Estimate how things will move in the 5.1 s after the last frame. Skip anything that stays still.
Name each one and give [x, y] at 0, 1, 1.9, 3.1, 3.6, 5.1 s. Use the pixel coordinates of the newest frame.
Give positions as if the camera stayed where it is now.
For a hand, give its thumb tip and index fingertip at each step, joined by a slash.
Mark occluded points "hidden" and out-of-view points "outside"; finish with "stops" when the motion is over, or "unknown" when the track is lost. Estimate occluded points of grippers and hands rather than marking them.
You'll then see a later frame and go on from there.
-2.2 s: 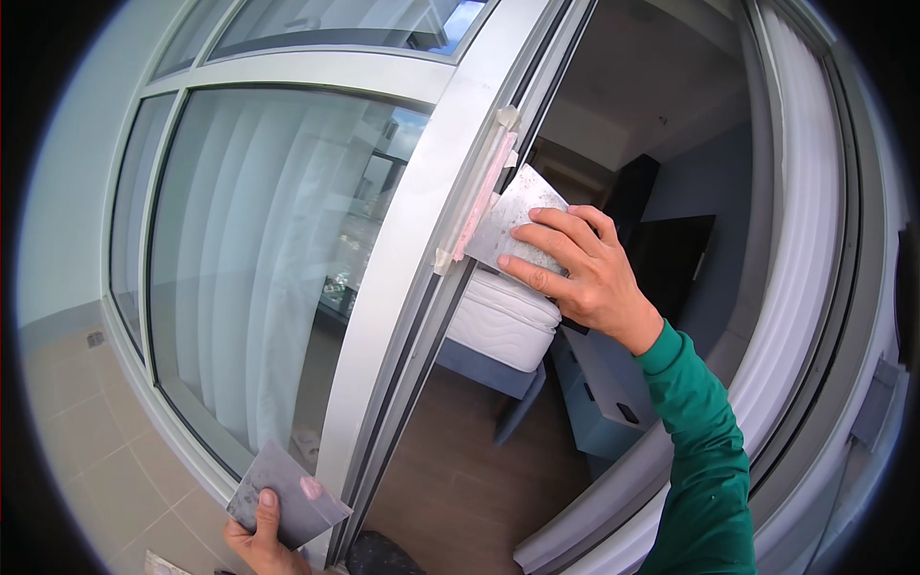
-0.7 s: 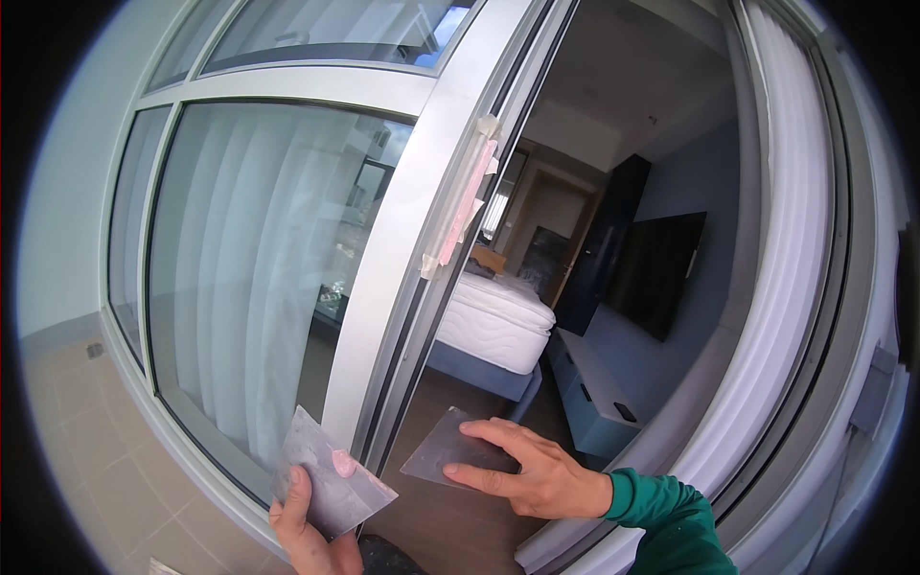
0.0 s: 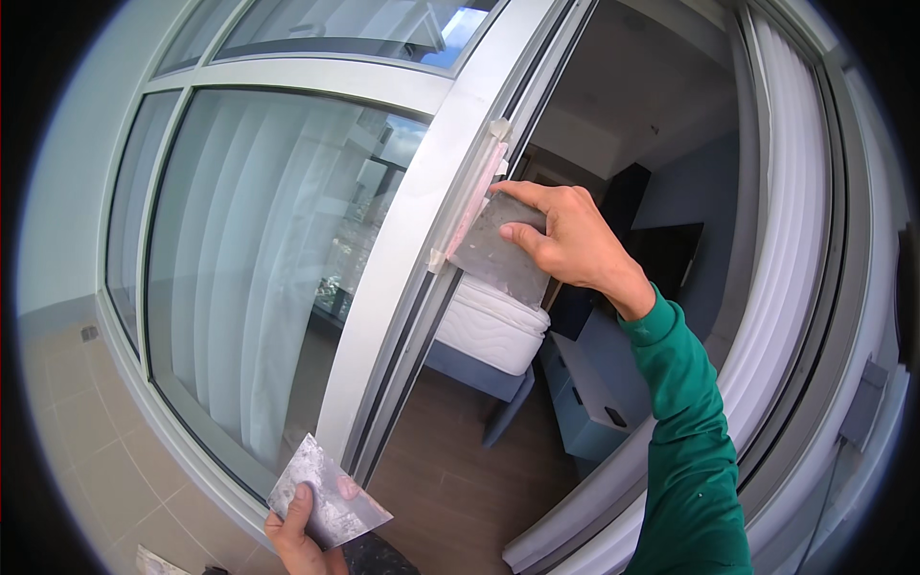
metal scraper plate with pink putty blob: [328, 496] [316, 498] [344, 485] [210, 511] [239, 522] [245, 525]
plain metal scraper plate: [503, 247] [517, 207] [432, 453] [461, 281] [459, 382] [322, 550]
left hand: [303, 489]/[304, 472] [288, 491]/[290, 476] [330, 471]/[323, 454] [201, 526]/[201, 503] [218, 517]/[216, 495] [219, 515]/[221, 508]
right hand: [517, 231]/[504, 191] [528, 187]/[520, 154] [451, 438]/[440, 428] [470, 307]/[491, 308] [471, 394]/[483, 386] [298, 520]/[286, 529]

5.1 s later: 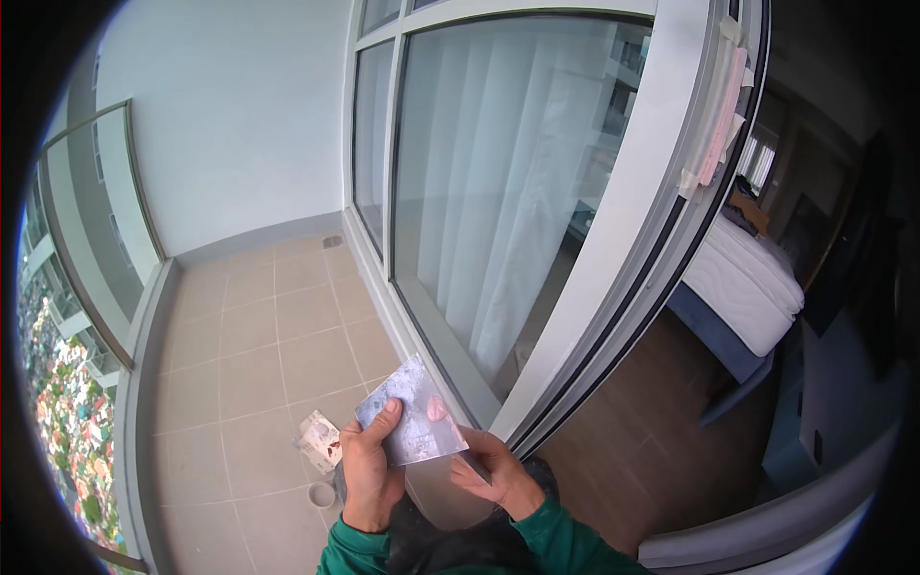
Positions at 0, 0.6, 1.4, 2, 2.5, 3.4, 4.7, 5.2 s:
metal scraper plate with pink putty blob: [411, 414] [393, 409] [413, 447] [278, 365] [287, 321] [314, 18] outside hidden
plain metal scraper plate: [476, 463] [459, 421] [467, 442] [453, 382] [392, 358] [653, 76] [705, 33] [815, 100]
left hand: [389, 398]/[397, 393] [402, 420]/[395, 406] [402, 439]/[414, 431] [246, 351]/[269, 347] [272, 298]/[283, 305] outside/[331, 31] outside unknown
right hand: [471, 428]/[454, 432] [475, 409]/[474, 405] [481, 466]/[471, 448] [463, 389]/[450, 372] [396, 360]/[389, 347] [683, 71]/[643, 89] [722, 51]/[700, 76] [813, 94]/[780, 108]

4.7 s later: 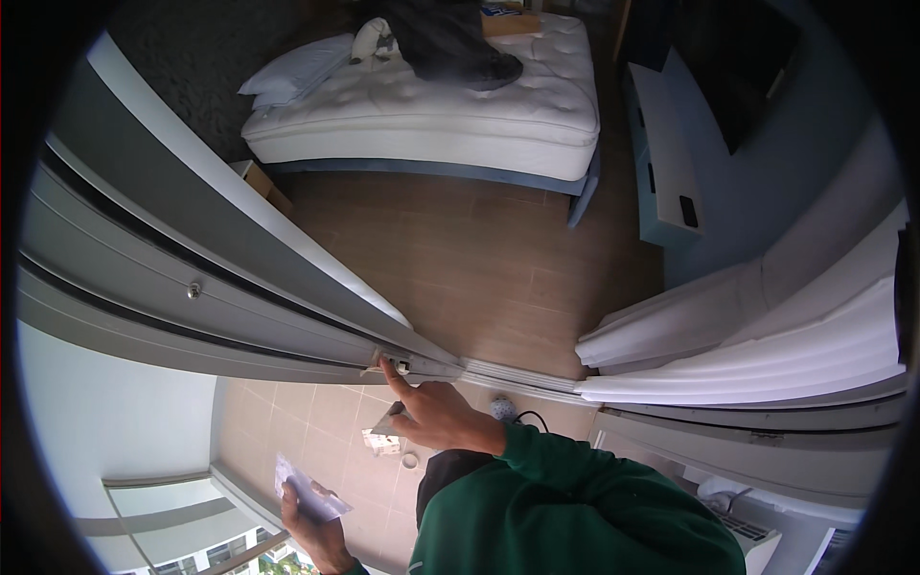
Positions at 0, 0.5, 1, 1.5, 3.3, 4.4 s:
metal scraper plate with pink putty blob: [309, 492] [325, 478] [339, 453] [342, 451] [343, 500] [360, 492]
plain metal scraper plate: [391, 421] [444, 416] [417, 443] [426, 435] [421, 392] [448, 428]
left hand: [284, 485]/[294, 474] [302, 479]/[306, 463] [329, 458]/[327, 452] [335, 452]/[334, 449] [324, 503]/[328, 503] [342, 493]/[342, 476]
right hand: [400, 416]/[387, 355] [444, 406]/[434, 387] [424, 438]/[414, 426] [428, 434]/[415, 426] [433, 373]/[428, 370] [455, 404]/[443, 400]

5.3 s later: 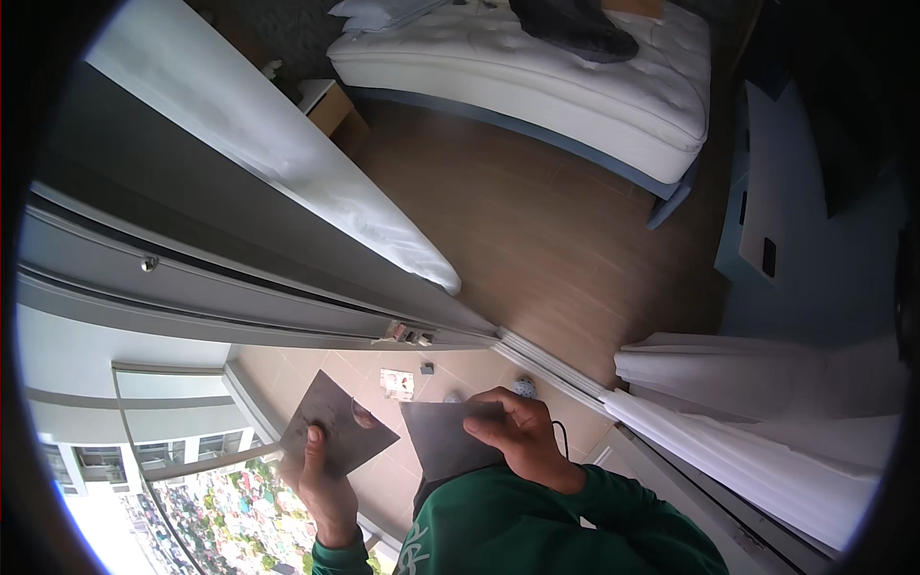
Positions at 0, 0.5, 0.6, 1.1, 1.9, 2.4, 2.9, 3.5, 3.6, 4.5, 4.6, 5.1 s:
metal scraper plate with pink putty blob: [338, 425] [341, 440] [346, 441] [325, 471] [329, 475] [335, 471] [368, 444] [274, 421] stops
plain metal scraper plate: [451, 436] [434, 449] [433, 448] [424, 385] [415, 378] [425, 392] [415, 466] [444, 403] [427, 380] [429, 362] [428, 364] [405, 393]
left hand: [309, 428]/[317, 414] [323, 444]/[328, 433] [327, 448]/[331, 437] [302, 471]/[313, 456] [307, 477]/[315, 467] [312, 473]/[318, 455] [351, 438]/[368, 418] [256, 417]/[272, 404] stops
right hand: [467, 425]/[465, 410] [446, 443]/[445, 430] [444, 442]/[443, 429] [442, 378]/[445, 369] [430, 373]/[438, 372] [440, 392]/[452, 388] [414, 449]/[397, 439] [452, 412]/[434, 394] [445, 408]/[421, 383] [420, 388]/[412, 360] [418, 390]/[411, 363] [410, 421]/[392, 394]

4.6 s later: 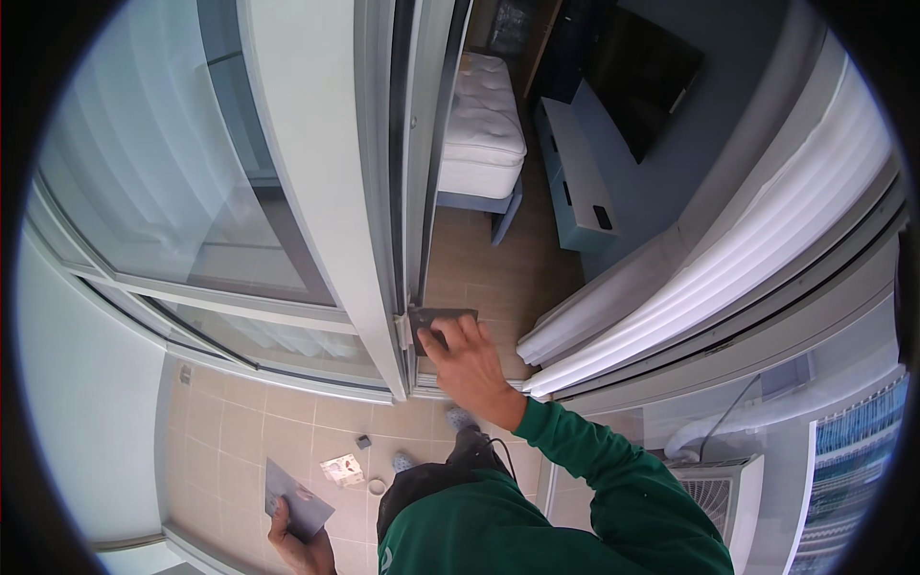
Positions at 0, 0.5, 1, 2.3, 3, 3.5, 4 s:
metal scraper plate with pink putty blob: [296, 502] [300, 501] [321, 458] [299, 492] [316, 471] [297, 511] [295, 512]
plain metal scraper plate: [440, 328] [440, 351] [388, 477] [455, 350] [459, 371] [453, 340] [449, 338]
left hand: [276, 503]/[280, 488] [278, 501]/[283, 486] [306, 462]/[317, 441] [281, 494]/[285, 480] [293, 473]/[301, 450] [278, 514]/[281, 496] [276, 516]/[280, 497]
right hand: [439, 357]/[426, 334] [451, 378]/[431, 355] [427, 502]/[386, 497] [460, 364]/[449, 346] [472, 381]/[467, 369] [462, 334]/[464, 329] [459, 332]/[461, 329]

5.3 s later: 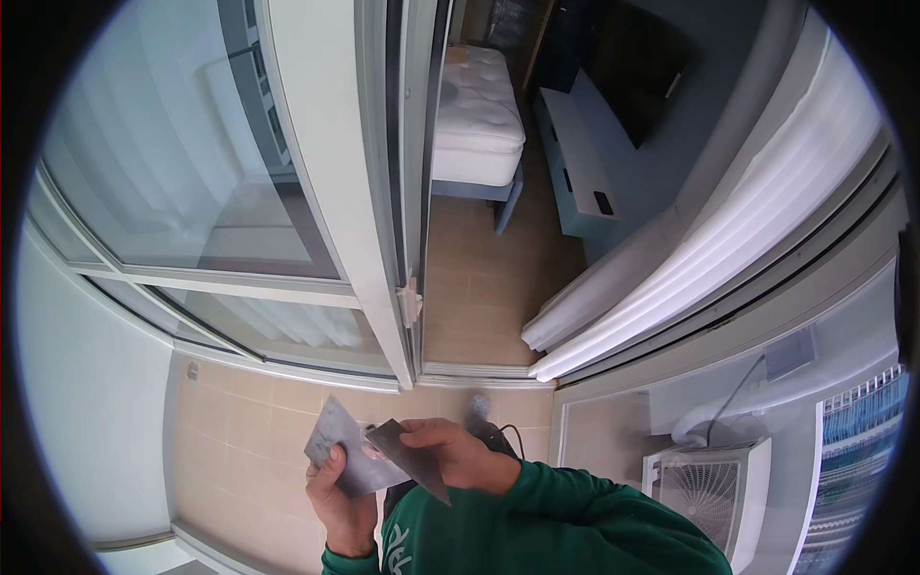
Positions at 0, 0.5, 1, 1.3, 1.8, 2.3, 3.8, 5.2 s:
metal scraper plate with pink putty blob: [352, 451] [303, 463] [390, 467] [417, 459] hidden hidden [466, 471] [466, 465]
plain metal scraper plate: [410, 457] [486, 371] [495, 315] [484, 318] [458, 351] [447, 353] [448, 357] [452, 373]
left hand: [327, 447]/[336, 430] [285, 461]/[292, 457] [350, 441]/[371, 463] [387, 445]/[411, 459] [412, 469]/[431, 487] [429, 468]/[442, 481] [428, 464]/[443, 465] [431, 451]/[448, 469]
right hand: [402, 433]/[383, 435] [497, 350]/[482, 345] [504, 306]/[497, 300] [498, 315]/[491, 308] [468, 348]/[430, 323] [456, 355]/[412, 312] [456, 354]/[413, 308] [458, 366]/[424, 333]

